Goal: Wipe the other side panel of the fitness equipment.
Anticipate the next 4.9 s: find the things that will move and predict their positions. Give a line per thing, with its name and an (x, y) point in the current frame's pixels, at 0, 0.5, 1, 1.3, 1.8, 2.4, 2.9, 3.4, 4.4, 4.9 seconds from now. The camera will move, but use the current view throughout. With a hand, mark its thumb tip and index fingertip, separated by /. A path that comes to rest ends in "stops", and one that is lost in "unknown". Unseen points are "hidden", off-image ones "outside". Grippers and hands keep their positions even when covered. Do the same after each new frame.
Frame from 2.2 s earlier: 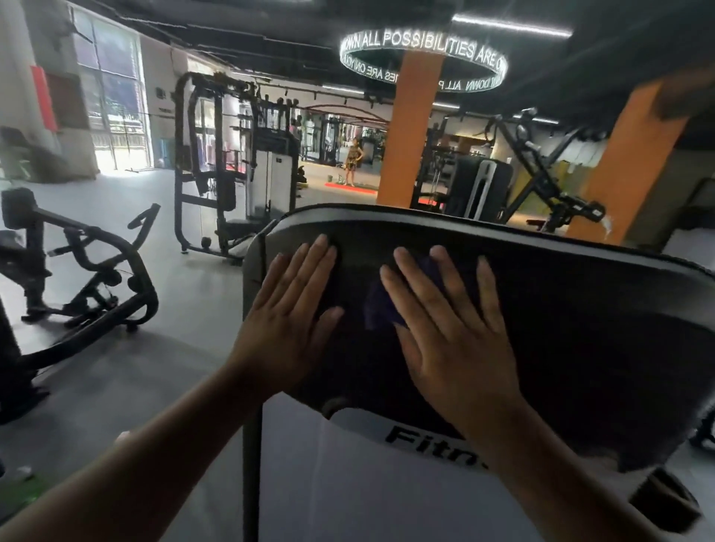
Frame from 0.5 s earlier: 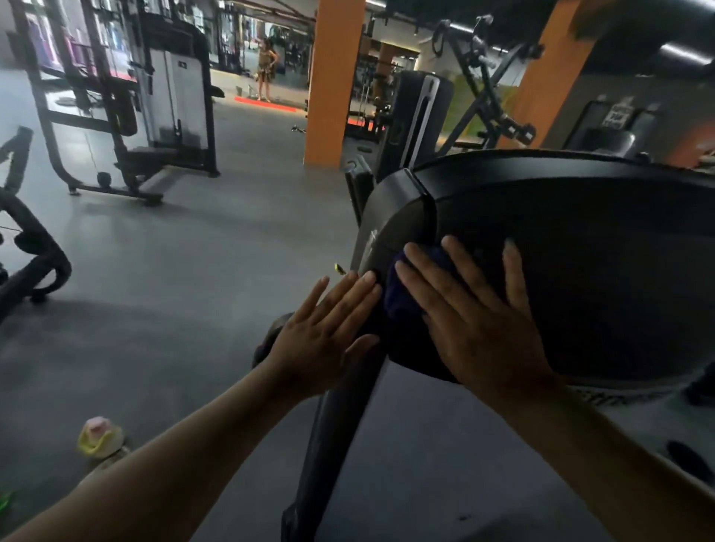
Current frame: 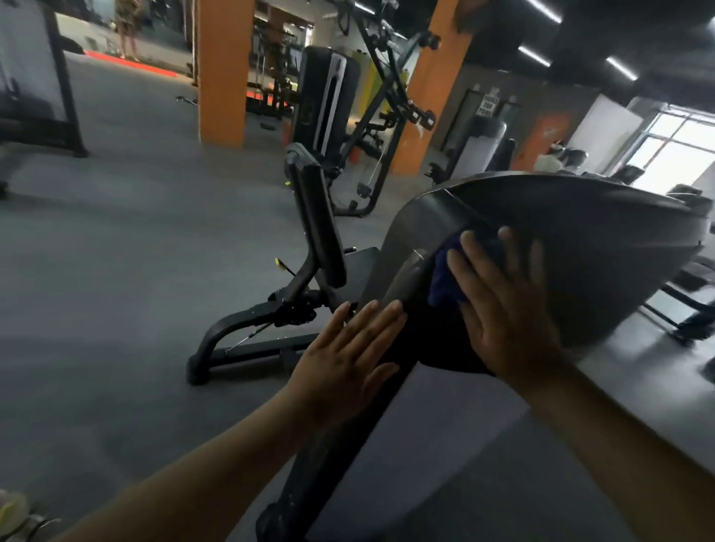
blue cleaning cloth: (460, 269) (444, 295) (432, 212) (412, 214) (398, 229) (389, 237) (401, 214) (397, 264) (391, 247) (385, 250)
left hand: (389, 358)/(392, 311) (386, 305)/(384, 255) (407, 318)/(389, 266) (407, 321)/(385, 272) (391, 333)/(374, 285) (395, 337)/(374, 287) (391, 339)/(372, 290) (381, 337)/(373, 286) (386, 339)/(375, 288) (356, 333)/(370, 290)
right hand: (466, 289)/(460, 246) (453, 308)/(424, 278) (440, 216)/(451, 178) (420, 219)/(414, 184) (385, 254)/(391, 237) (389, 262)/(378, 233) (403, 230)/(398, 202) (402, 291)/(387, 263) (380, 278)/(370, 236) (390, 263)/(385, 237)

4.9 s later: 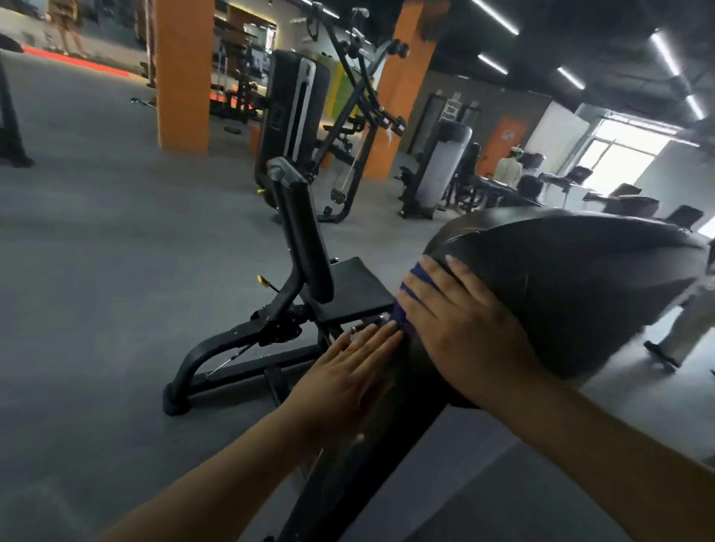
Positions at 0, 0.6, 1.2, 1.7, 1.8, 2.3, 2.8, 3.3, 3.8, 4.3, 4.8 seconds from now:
blue cleaning cloth: (414, 294) (412, 294) (461, 327) (423, 301) (417, 292) (398, 333) (406, 322) (403, 384) (390, 407) (392, 407) (404, 396)
left hand: (385, 381)/(395, 332) (402, 342)/(401, 300) (474, 330)/(432, 285) (439, 316)/(431, 284) (431, 324)/(420, 292) (419, 345)/(402, 310) (426, 341)/(406, 304) (395, 369)/(377, 336) (375, 395)/(360, 366) (384, 400)/(365, 369) (403, 391)/(385, 357)
right hand: (423, 309)/(412, 279) (414, 316)/(414, 277) (476, 351)/(420, 283) (450, 309)/(437, 274) (446, 306)/(434, 272) (439, 305)/(438, 281) (441, 303)/(433, 274) (441, 308)/(434, 278) (436, 315)/(430, 287) (411, 361)/(401, 330) (430, 335)/(427, 308)

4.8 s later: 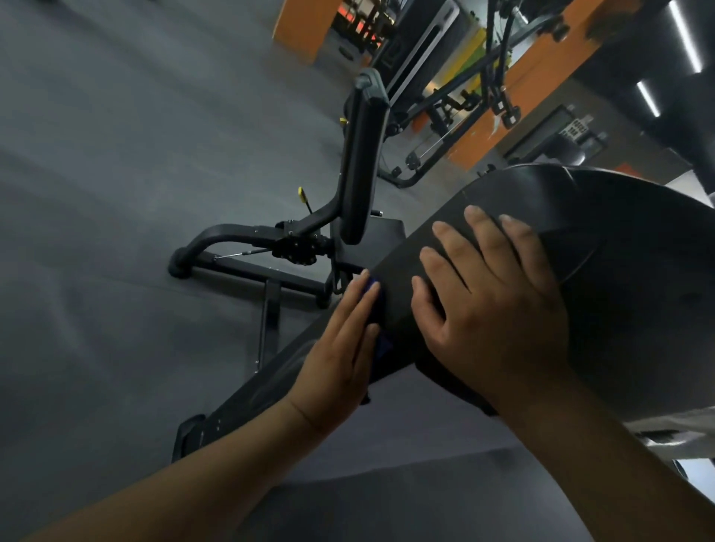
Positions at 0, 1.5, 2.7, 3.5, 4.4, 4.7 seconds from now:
blue cleaning cloth: (371, 330) (347, 314) (315, 379) hidden (317, 391) (295, 410)
left hand: (372, 325)/(373, 282) (373, 353)/(353, 303) (341, 372)/(307, 326) (302, 351)/(301, 325) (304, 363)/(297, 335) (331, 372)/(319, 339)
right hand: (435, 268)/(448, 241) (433, 270)/(441, 249) (381, 308)/(389, 287) (374, 314)/(381, 296) (359, 325)/(365, 304) (362, 325)/(365, 302)

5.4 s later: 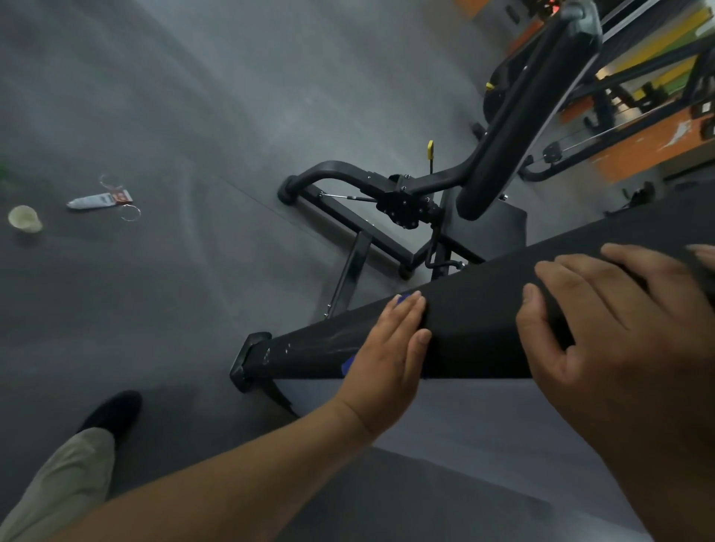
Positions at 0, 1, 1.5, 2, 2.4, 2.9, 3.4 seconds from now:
blue cleaning cloth: (378, 335) outside outside outside outside outside outside
left hand: (423, 330)/(419, 296) outside outside outside outside outside outside
right hand: (552, 295)/(562, 267) outside outside outside outside outside outside

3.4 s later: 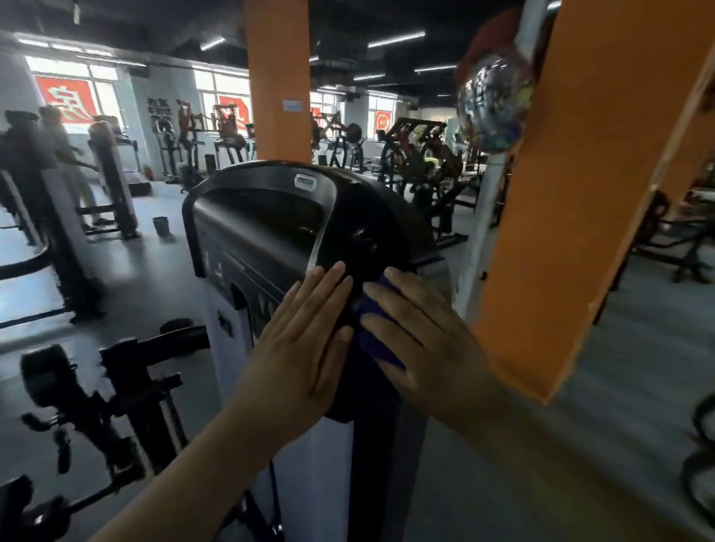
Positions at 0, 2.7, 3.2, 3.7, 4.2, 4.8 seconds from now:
blue cleaning cloth: (380, 324) (400, 303) (397, 322) (404, 362) (402, 432) (405, 504)
left hand: (342, 328)/(342, 278) (359, 310)/(376, 267) (358, 315)/(375, 273) (380, 341)/(398, 302) (385, 416)/(416, 382) (410, 474)/(433, 436)
right hand: (373, 342)/(371, 310) (405, 292)/(423, 265) (382, 314)/(415, 292) (386, 361)/(433, 330) (400, 429)/(439, 407) (407, 496)/(425, 484)

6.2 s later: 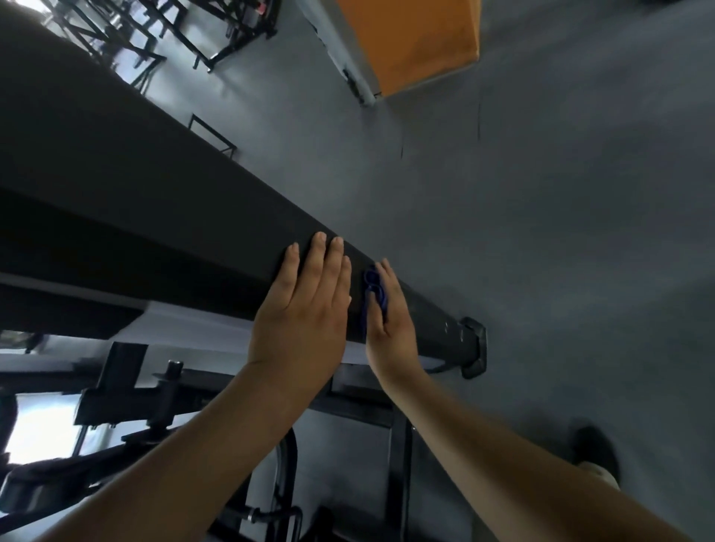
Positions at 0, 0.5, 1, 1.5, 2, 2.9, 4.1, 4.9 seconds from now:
blue cleaning cloth: (374, 293) (391, 297) (377, 293) (405, 306) (398, 308) (410, 311) (416, 345) (441, 349)
left hand: (351, 300)/(349, 244) (345, 292)/(336, 247) (345, 291)/(333, 254) (386, 315)/(377, 289) (387, 314)/(380, 292) (390, 311)/(384, 293) (406, 326)/(398, 307) (430, 340)/(425, 323)
right hand: (371, 294)/(381, 264) (387, 293)/(399, 271) (372, 296)/(379, 268) (405, 307)/(407, 280) (398, 308)/(398, 278) (410, 313)/(406, 285) (409, 345)/(420, 319) (436, 351)/(443, 324)

